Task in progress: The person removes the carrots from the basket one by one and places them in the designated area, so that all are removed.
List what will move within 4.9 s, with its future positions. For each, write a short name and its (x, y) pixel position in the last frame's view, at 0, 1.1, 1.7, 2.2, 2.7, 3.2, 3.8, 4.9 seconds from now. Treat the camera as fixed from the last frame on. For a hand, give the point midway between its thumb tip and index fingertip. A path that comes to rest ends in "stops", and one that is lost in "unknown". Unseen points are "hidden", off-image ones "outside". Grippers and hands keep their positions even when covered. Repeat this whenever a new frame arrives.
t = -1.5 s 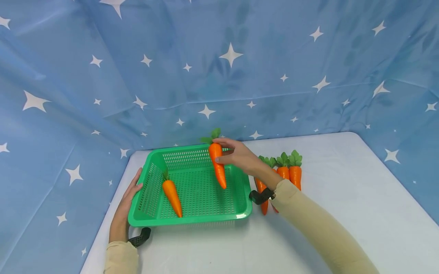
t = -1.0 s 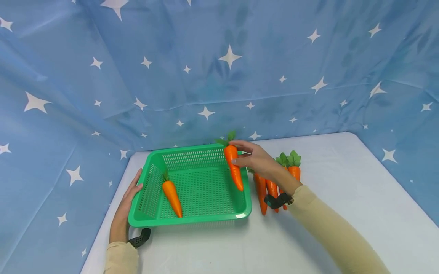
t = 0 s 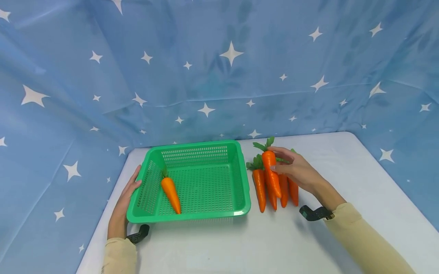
dark orange leafy toy carrot: (272, 171) (300, 179) (312, 181) (314, 181) (310, 181) (307, 182) stops
right hand: (273, 158) (300, 165) (313, 168) (313, 170) (309, 170) (308, 171) (310, 171) (323, 150)

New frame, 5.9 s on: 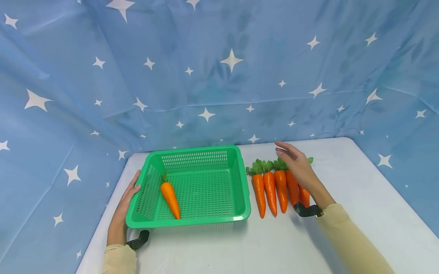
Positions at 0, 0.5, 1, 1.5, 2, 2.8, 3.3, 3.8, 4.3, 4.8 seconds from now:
right hand: (280, 148) (262, 140) (243, 133) (228, 132) (214, 135) (186, 146) (177, 156) (170, 163) (166, 173) (164, 183)

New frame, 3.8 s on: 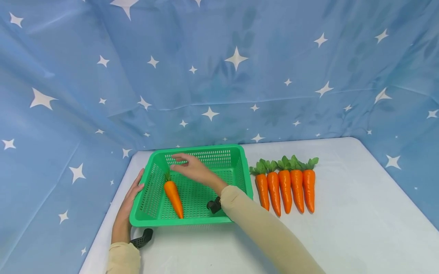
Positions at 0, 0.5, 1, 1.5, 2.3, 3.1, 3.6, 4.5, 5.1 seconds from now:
light orange toy carrot: (174, 197) (174, 197) (174, 197) (174, 198) (176, 199) (177, 198) (178, 195) (181, 187) (190, 179)
right hand: (173, 162) (169, 172) (167, 182) (167, 187) (169, 191) (171, 189) (174, 185) (176, 178) (185, 169)

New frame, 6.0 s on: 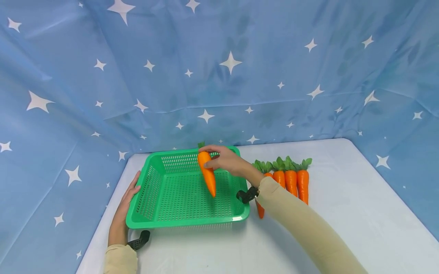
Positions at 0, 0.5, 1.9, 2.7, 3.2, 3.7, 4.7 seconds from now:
light orange toy carrot: (208, 172) (221, 168) (269, 174) (311, 179) (320, 188) (318, 190) hidden
right hand: (204, 159) (219, 155) (268, 159) (312, 163) (320, 173) (319, 175) unknown

